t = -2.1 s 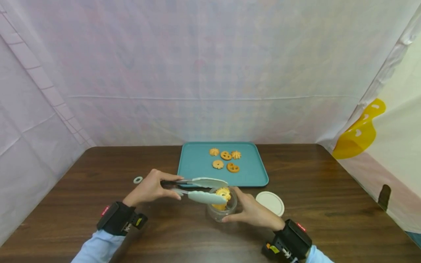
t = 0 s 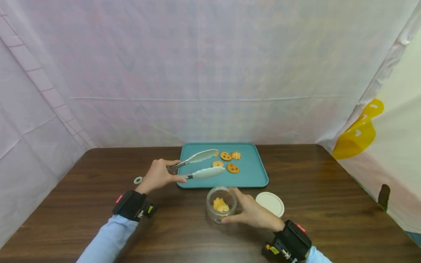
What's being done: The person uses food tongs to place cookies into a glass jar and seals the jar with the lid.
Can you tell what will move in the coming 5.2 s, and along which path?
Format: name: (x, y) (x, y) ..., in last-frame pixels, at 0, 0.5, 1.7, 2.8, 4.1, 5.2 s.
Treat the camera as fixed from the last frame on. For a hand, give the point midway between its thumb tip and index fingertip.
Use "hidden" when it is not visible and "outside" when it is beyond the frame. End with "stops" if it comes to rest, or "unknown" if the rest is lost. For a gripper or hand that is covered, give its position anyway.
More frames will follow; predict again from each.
metal tongs with pale blue tips: (188, 169) (190, 166) (195, 167) (197, 168) (184, 173) (188, 185)
round ring cookie: (218, 164) (218, 164) (218, 164) (217, 164) (211, 167) (218, 186)
left hand: (183, 171) (186, 169) (192, 169) (192, 169) (178, 175) (180, 185)

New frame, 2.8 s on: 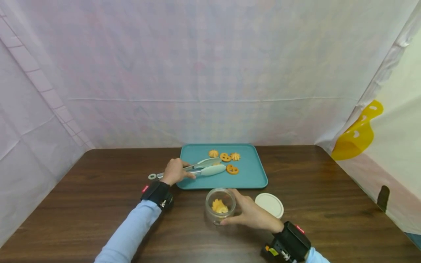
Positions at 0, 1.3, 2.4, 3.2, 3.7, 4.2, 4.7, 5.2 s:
metal tongs with pale blue tips: (196, 169) (183, 174) (188, 186) (191, 190) (192, 189) (191, 189) (192, 174) (199, 171)
round ring cookie: (216, 165) (211, 169) (217, 188) (220, 193) (221, 192) (221, 203) stops
left hand: (192, 170) (177, 176) (179, 186) (182, 189) (183, 189) (183, 189) (186, 177) (196, 173)

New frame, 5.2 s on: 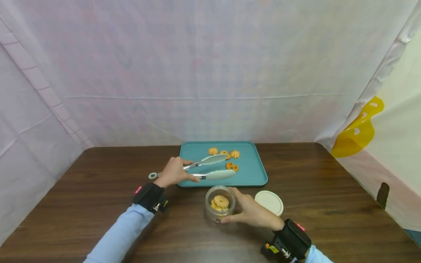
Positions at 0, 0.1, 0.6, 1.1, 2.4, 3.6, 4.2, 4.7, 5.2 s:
metal tongs with pale blue tips: (199, 169) (200, 169) (205, 170) (209, 170) (208, 170) (189, 171) (184, 175) (188, 182) (189, 188)
pretzel-shaped cookie: (232, 167) (232, 167) (232, 167) (232, 167) (230, 168) (219, 167) (217, 173) (221, 183) (222, 192)
left hand: (195, 171) (198, 171) (203, 171) (205, 171) (204, 172) (183, 173) (178, 176) (179, 182) (180, 188)

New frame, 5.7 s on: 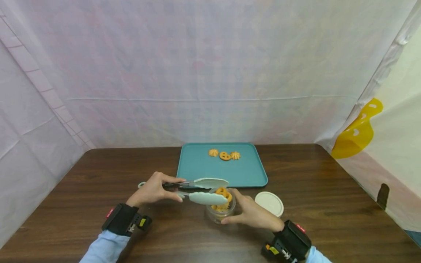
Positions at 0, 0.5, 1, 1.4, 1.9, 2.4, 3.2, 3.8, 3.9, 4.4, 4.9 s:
metal tongs with pale blue tips: (191, 190) (191, 190) (191, 191) (190, 186) (186, 170) (188, 162) (193, 159) (194, 158) (194, 158) (194, 159) (188, 160)
pretzel-shaped cookie: (224, 194) (224, 194) (220, 205) stops
left hand: (183, 190) (183, 190) (182, 192) (182, 187) (181, 172) (182, 164) (187, 162) (189, 160) (189, 160) (188, 160) (183, 162)

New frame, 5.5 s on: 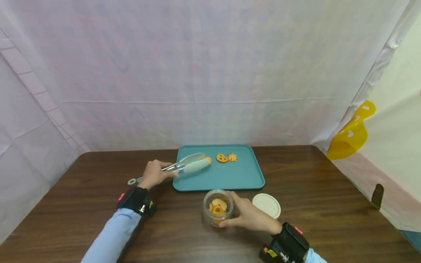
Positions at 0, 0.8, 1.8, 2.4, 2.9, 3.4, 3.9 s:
metal tongs with pale blue tips: (180, 167) (181, 174) (183, 186) (186, 193) (185, 195) (186, 195) (186, 180)
flower-shaped swirl cookie: (208, 159) (215, 169) (221, 187) (224, 198) (221, 203) stops
left hand: (175, 170) (174, 176) (174, 186) (177, 192) (177, 193) (177, 193) (179, 181)

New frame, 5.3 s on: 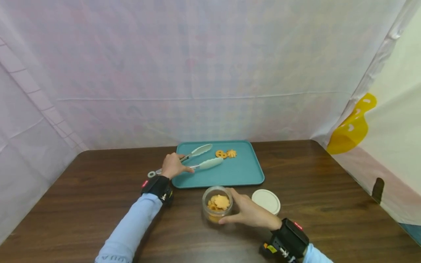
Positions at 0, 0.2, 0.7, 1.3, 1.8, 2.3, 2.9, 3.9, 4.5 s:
metal tongs with pale blue tips: (192, 161) (193, 161) (196, 160) (198, 160) (197, 160) (193, 162) (188, 165) (184, 175) (186, 185)
pretzel-shaped cookie: (221, 154) (221, 154) (221, 154) (220, 154) (220, 154) (217, 155) (217, 158) (219, 174) (221, 191)
left hand: (188, 163) (189, 163) (192, 162) (194, 162) (194, 162) (188, 163) (184, 167) (176, 177) (177, 185)

